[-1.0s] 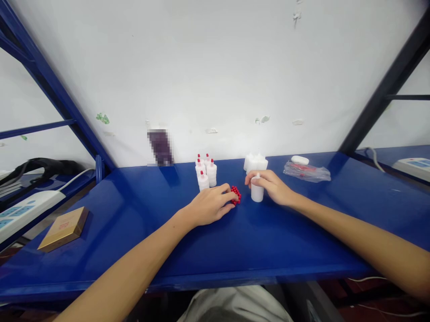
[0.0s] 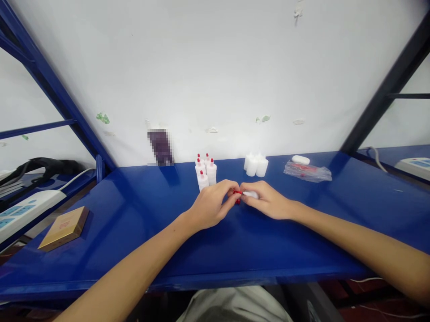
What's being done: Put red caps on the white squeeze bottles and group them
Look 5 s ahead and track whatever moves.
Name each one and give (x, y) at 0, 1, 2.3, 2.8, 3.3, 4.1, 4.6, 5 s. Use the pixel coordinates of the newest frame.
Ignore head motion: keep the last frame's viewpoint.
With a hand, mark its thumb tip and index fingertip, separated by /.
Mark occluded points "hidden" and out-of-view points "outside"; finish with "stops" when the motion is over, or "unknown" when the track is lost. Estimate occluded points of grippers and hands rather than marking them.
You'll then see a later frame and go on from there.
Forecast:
stack of white nozzle tops: (253, 194) (254, 195) (253, 192) (251, 194) (253, 193) (256, 190) (258, 192) (259, 188)
white nozzle top with red cap: hidden (236, 189) (202, 173) stops
white nozzle top with red cap: hidden hidden hidden (246, 193) (235, 193) (221, 193) (216, 188) (216, 189)
left hand: (237, 197)/(238, 194) (232, 185)/(230, 186) (232, 204)/(233, 201) (238, 198)/(239, 196) (241, 204)/(244, 202) (220, 191)/(215, 189) (211, 186)/(208, 185) (219, 194)/(214, 194)
right hand: (242, 197)/(241, 202) (245, 187)/(240, 194) (251, 195)/(246, 198) (246, 197)/(247, 203) (239, 201)/(247, 212) (239, 196)/(247, 194) (247, 181)/(249, 193) (248, 188)/(249, 192)

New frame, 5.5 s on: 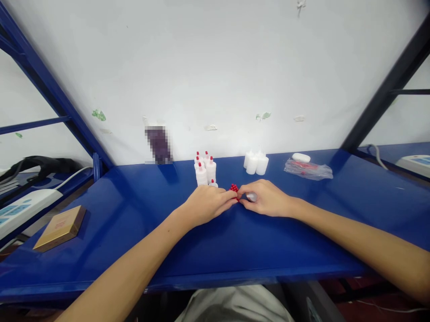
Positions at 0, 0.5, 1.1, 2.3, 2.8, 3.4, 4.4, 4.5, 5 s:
left hand: (234, 202)/(232, 199) (241, 209)/(244, 199) (240, 204)/(239, 197) (245, 207)/(248, 207) (211, 175)/(212, 171) (225, 194)/(230, 189) (236, 199)/(238, 197) (239, 200)/(240, 196) (242, 207)/(244, 204)
right hand: (244, 201)/(239, 203) (241, 205)/(242, 204) (247, 200)/(240, 202) (241, 205)/(234, 204) (252, 184)/(243, 183) (246, 184)/(243, 191) (248, 199)/(254, 205) (248, 204)/(253, 207) (242, 203)/(253, 217)

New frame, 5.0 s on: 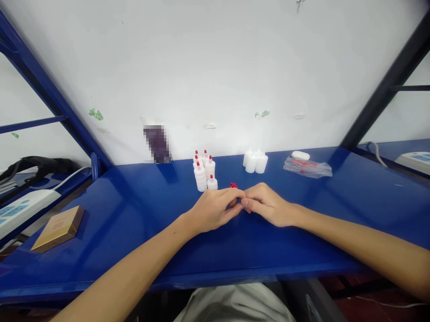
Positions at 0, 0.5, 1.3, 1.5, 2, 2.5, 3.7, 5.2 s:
stack of white nozzle tops: hidden hidden (277, 153) (272, 145) (263, 150) hidden hidden hidden
stack of white nozzle tops: (261, 163) (261, 163) (261, 163) (261, 163) (261, 163) (263, 161) (260, 183) (251, 196)
white nozzle top with red cap: (245, 195) (243, 196) (210, 179) stops
left hand: (241, 205)/(242, 202) (235, 196)/(236, 193) (211, 174)/(211, 167) (224, 187)/(224, 183) unknown
right hand: (241, 201)/(252, 215) (242, 191)/(236, 195) (277, 151)/(274, 143) (271, 147)/(274, 138) (264, 150)/(264, 144) (263, 153)/(262, 147) (251, 171)/(250, 177) (236, 200)/(247, 207)

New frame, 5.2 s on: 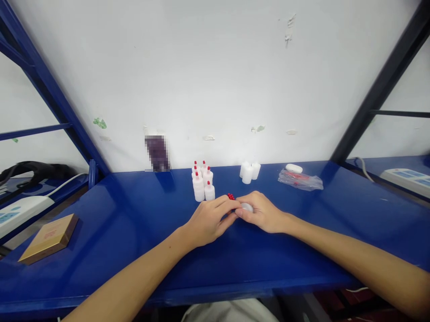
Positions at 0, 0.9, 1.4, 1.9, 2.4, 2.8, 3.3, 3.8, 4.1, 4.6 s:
stack of white nozzle tops: (247, 208) (252, 193) (259, 196) (254, 198) (251, 201) (248, 202) (244, 206) (246, 209) (246, 212) hidden
left hand: (236, 214)/(240, 212) (207, 179)/(207, 177) (206, 182)/(208, 174) (210, 186)/(212, 179) (222, 207)/(226, 204) (225, 209)/(227, 209) (232, 205)/(234, 201) (234, 214)/(239, 211) (236, 217)/(241, 215) (206, 176)/(204, 174)
right hand: (233, 211)/(244, 218) (235, 194)/(242, 200) (251, 186)/(250, 193) (248, 182)/(243, 196) (243, 189)/(238, 200) (239, 193)/(239, 204) (238, 199)/(237, 207) (230, 210)/(242, 218) (232, 211)/(238, 221) (237, 193)/(248, 208)

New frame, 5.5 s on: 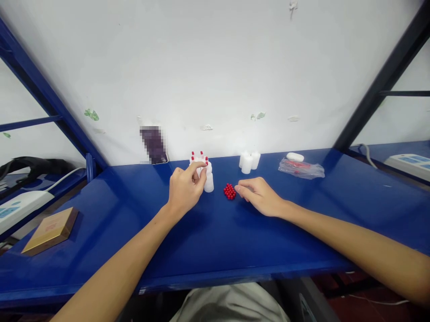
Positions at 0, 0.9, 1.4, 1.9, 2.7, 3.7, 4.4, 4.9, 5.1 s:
stack of white nozzle tops: hidden hidden (247, 187) (246, 188) (245, 200) hidden (248, 188) stops
white nozzle top with red cap: hidden hidden hidden hidden hidden (237, 211) (196, 197) stops
left hand: (204, 170)/(206, 167) (207, 170)/(208, 162) (225, 199)/(230, 197) (226, 201)/(229, 201) (239, 208)/(230, 210) (230, 204)/(227, 205) (206, 192)/(188, 197) (227, 203)/(232, 196) (229, 206)/(232, 201)
right hand: (234, 187)/(244, 201) (234, 188)/(245, 200) (241, 180)/(241, 189) (239, 181)/(238, 189) (240, 194)/(246, 208) (231, 201)/(235, 211) (241, 190)/(237, 193) (242, 173)/(239, 186) (243, 172)/(240, 186)

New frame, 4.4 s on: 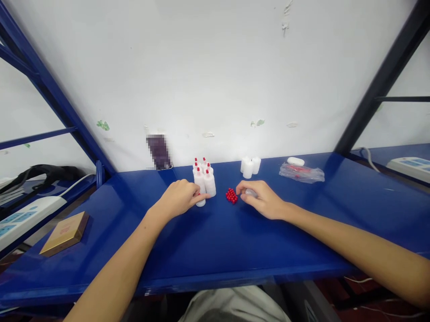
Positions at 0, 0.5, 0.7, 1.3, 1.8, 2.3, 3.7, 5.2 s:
stack of white nozzle tops: (250, 192) (249, 189) (251, 191) (247, 206) hidden hidden (245, 221) hidden
white nozzle top with red cap: hidden hidden hidden (244, 204) hidden hidden (200, 195) (199, 196)
left hand: (209, 196)/(193, 202) (230, 207)/(234, 200) (232, 210)/(235, 205) (237, 205)/(239, 202) (239, 210)/(243, 208) (240, 209)/(244, 211) (204, 191)/(203, 192) (238, 214)/(242, 212)
right hand: (243, 194)/(239, 198) (244, 178)/(241, 190) (245, 177)/(242, 190) (240, 196)/(246, 212) (237, 208)/(236, 217) (237, 206)/(247, 218) (234, 229)/(229, 230) (240, 216)/(229, 203)

